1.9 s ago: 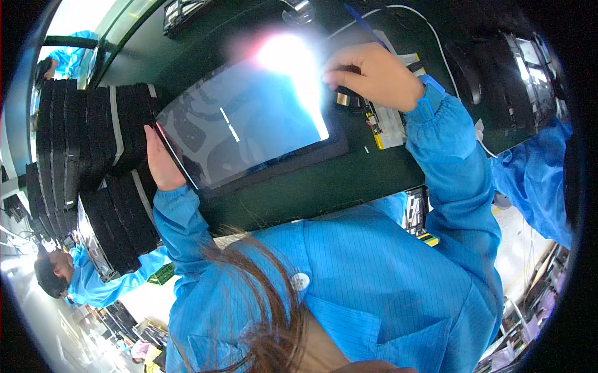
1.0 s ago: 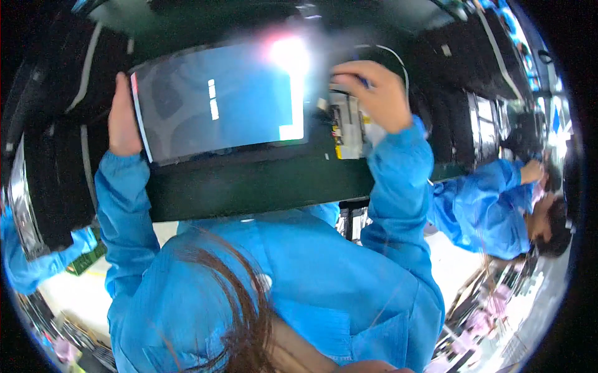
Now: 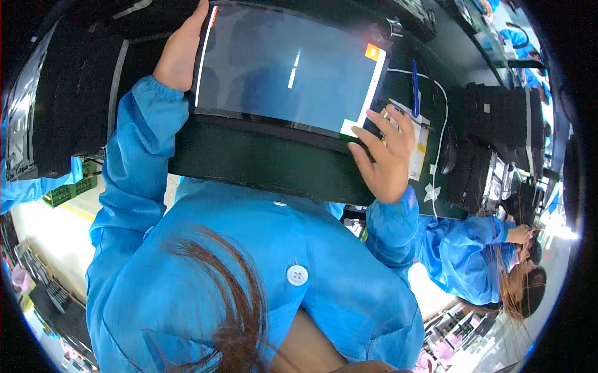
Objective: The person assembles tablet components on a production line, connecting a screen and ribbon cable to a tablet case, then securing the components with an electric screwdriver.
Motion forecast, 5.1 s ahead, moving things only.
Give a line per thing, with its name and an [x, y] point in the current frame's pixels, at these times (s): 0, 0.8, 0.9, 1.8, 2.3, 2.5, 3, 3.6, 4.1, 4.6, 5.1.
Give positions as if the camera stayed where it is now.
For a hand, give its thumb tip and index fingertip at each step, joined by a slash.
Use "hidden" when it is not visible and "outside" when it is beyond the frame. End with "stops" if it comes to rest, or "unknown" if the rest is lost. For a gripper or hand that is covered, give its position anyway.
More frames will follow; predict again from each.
tablet screen assembly: [290, 70] [294, 66] [291, 63] [290, 63] [282, 66] [282, 68] [281, 71] [268, 66] [264, 68] [272, 66] [281, 65]
blue pen: [415, 89] [415, 89] [415, 89] [411, 79] [409, 75] [416, 72] [403, 57] hidden hidden hidden hidden
white USB cable: [439, 86] [440, 87] [441, 86] [441, 90] [441, 90] [441, 90] [441, 90] [441, 90] [445, 101] [446, 102] [392, 95]
left hand: [204, 7]/[242, 15] outside/[253, 8] outside/[246, 8] [202, 6]/[239, 11] [194, 7]/[226, 11] unknown
right hand: [358, 146]/[359, 132] [383, 98]/[386, 87] [386, 98]/[390, 88] [390, 76]/[390, 64] [409, 86]/[416, 78] [416, 68]/[418, 56] [391, 72]/[393, 58] [380, 66]/[385, 60] [380, 93]/[381, 89] [375, 95]/[377, 91] [407, 93]/[407, 83]

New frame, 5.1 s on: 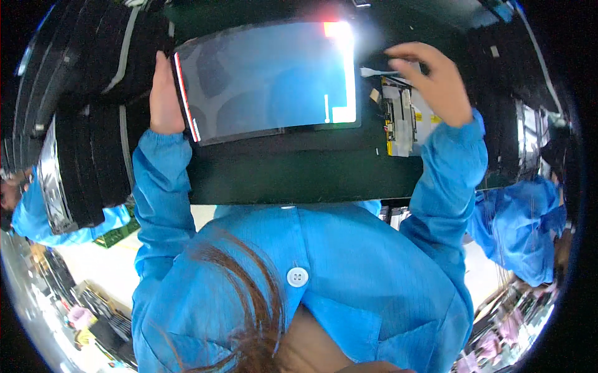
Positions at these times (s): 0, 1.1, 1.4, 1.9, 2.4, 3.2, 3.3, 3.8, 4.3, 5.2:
tablet screen assembly: [266, 79] [270, 78] [268, 83] [270, 78] [267, 79] [271, 78] [272, 77] [273, 79] [267, 81] [167, 338]
white USB cable: [383, 73] [383, 73] [426, 54] [426, 55] [411, 40] [437, 47] stops
black tweezers: hidden hidden hidden hidden hidden [403, 84] [404, 85] [436, 95] stops
left hand: [162, 55]/[196, 45] [166, 56]/[193, 46] [166, 55]/[192, 45] [168, 54]/[197, 44] [170, 53]/[203, 45] [166, 54]/[196, 46] [168, 54]/[192, 47] [167, 57]/[174, 46] [182, 54]/[198, 43] [245, 232]/[258, 250]
right hand: [397, 65]/[395, 54] [364, 105]/[378, 48] [378, 81]/[371, 64] [371, 77]/[367, 66] [421, 51]/[425, 30] [418, 82]/[417, 80] [419, 86]/[418, 80] [392, 118]/[395, 90] [385, 108]/[397, 87] [369, 15]/[372, 3]

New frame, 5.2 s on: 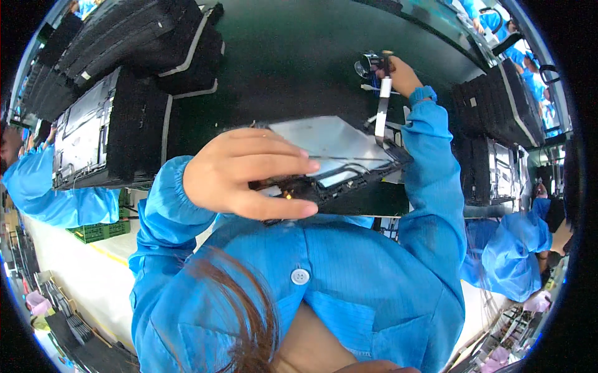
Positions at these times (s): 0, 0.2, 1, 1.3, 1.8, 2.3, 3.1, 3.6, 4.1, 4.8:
tablet screen assembly: [318, 163] [304, 136] [306, 117] [303, 119] [304, 119] [294, 69] [227, 12] stops
tablet screen assembly: [84, 131] [84, 131] [84, 131] [84, 131] [84, 131] [84, 131] [84, 131] [84, 131] [88, 132] [95, 142]
blue pen: hidden hidden [434, 105] [402, 129] [399, 134] [420, 102] hidden hidden [394, 84] [394, 84]
left hand: [286, 202]/[305, 205] [275, 165]/[304, 179] [242, 119]/[259, 103] [310, 159]/[322, 140] [308, 158]/[322, 140] [297, 102]/[305, 85] [312, 61]/[312, 45] [156, 273]/[165, 264] [48, 171]/[62, 154] [40, 206]/[56, 156]
right hand: [374, 72]/[378, 62] [373, 75]/[379, 57] [438, 85]/[417, 86] [370, 118]/[375, 128] [364, 129]/[375, 135] [409, 89]/[413, 83] [384, 73]/[370, 50] [386, 79]/[381, 50] [119, 122]/[151, 80] [275, 89]/[269, 46]

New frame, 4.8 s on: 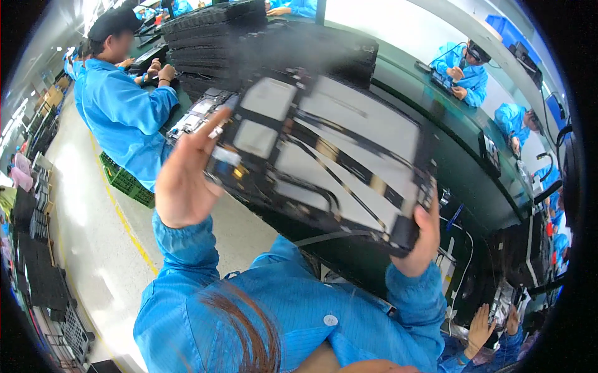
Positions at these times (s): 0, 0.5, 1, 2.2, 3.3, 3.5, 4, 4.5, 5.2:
tablet screen assembly: [322, 159] [392, 240] [395, 239] [397, 244] [371, 228] [366, 224] stops
left hand: [177, 134]/[225, 114] [345, 216]/[347, 208] [345, 222]/[346, 191] [364, 235]/[367, 220] [397, 283]/[409, 276] [395, 274]/[407, 266] [424, 267]/[427, 263] [420, 265]/[421, 263] [421, 265]/[421, 263]
right hand: [424, 206]/[420, 172] [437, 271]/[435, 257] [443, 268]/[440, 259] [457, 242]/[467, 225] [438, 278]/[436, 269] [434, 272]/[434, 264] [428, 267]/[431, 260] [434, 262]/[434, 258] [430, 262]/[433, 257]

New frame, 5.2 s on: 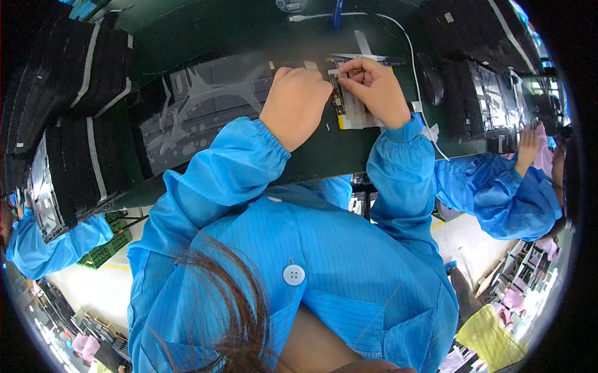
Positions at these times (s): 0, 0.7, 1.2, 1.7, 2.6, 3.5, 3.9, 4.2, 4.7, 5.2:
tablet screen assembly: [201, 110] [201, 110] [247, 93] [241, 117] [219, 98] stops
black tweezers: [364, 58] hidden hidden hidden [349, 58] [340, 57] [336, 57] [334, 56] stops
black ribbon cable with gold ends: [299, 64] [300, 63] [302, 61] [316, 72] hidden hidden hidden hidden hidden hidden
left hand: [326, 96]/[326, 92] [322, 94]/[320, 91] [248, 53]/[242, 25] [261, 79]/[250, 47] [317, 86]/[315, 75] [316, 86]/[316, 76] [318, 85]/[318, 76] [318, 85]/[317, 77] [321, 88]/[320, 79] [323, 90]/[320, 81]
right hand: [341, 83]/[341, 72] [340, 87]/[339, 78] [336, 84]/[329, 55] [330, 76]/[328, 64] [352, 65]/[349, 52] [351, 65]/[343, 51] [349, 71]/[345, 58] [347, 74]/[344, 59] [346, 78]/[343, 62] [340, 84]/[341, 71]

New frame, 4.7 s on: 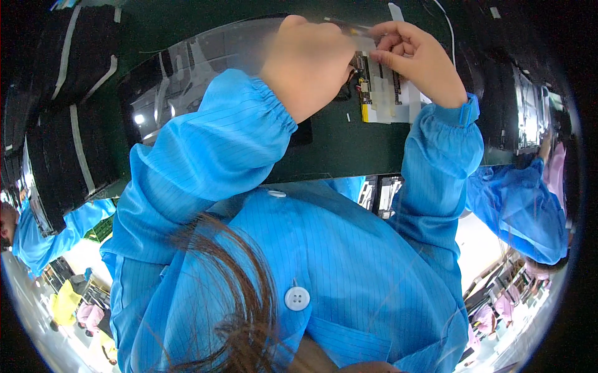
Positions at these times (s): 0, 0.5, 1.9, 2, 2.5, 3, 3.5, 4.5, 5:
tablet screen assembly: [206, 73] [206, 73] [206, 73] [206, 73] [226, 79] [237, 57] [231, 63] [240, 59] [229, 61]
black tweezers: [360, 29] [359, 29] [377, 13] [377, 14] [381, 15] hidden hidden hidden hidden
left hand: [341, 65]/[341, 54] [344, 68]/[340, 57] [135, 136]/[132, 107] [129, 135]/[129, 107] [115, 49]/[149, 41] [132, 32]/[164, 29] [126, 28]/[159, 30] [135, 41]/[151, 35] [133, 49]/[147, 39]
right hand: [374, 56]/[370, 36] [366, 64]/[367, 47] [402, 36]/[401, 37] [402, 36]/[402, 37] [402, 39]/[403, 37] [246, 136]/[269, 87] [226, 173]/[229, 158] [229, 142]/[242, 134] [183, 46]/[175, 22]

